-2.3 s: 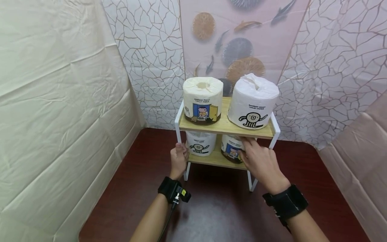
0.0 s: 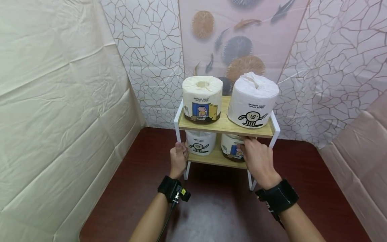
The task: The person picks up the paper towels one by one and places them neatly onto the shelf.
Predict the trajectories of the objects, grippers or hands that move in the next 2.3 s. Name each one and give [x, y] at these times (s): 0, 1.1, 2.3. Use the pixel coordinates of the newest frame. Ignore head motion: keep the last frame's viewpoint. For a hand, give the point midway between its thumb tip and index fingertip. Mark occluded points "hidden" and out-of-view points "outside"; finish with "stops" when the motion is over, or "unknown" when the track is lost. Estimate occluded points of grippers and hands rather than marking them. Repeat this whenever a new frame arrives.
right hand: [242, 140] [243, 138] [263, 150]

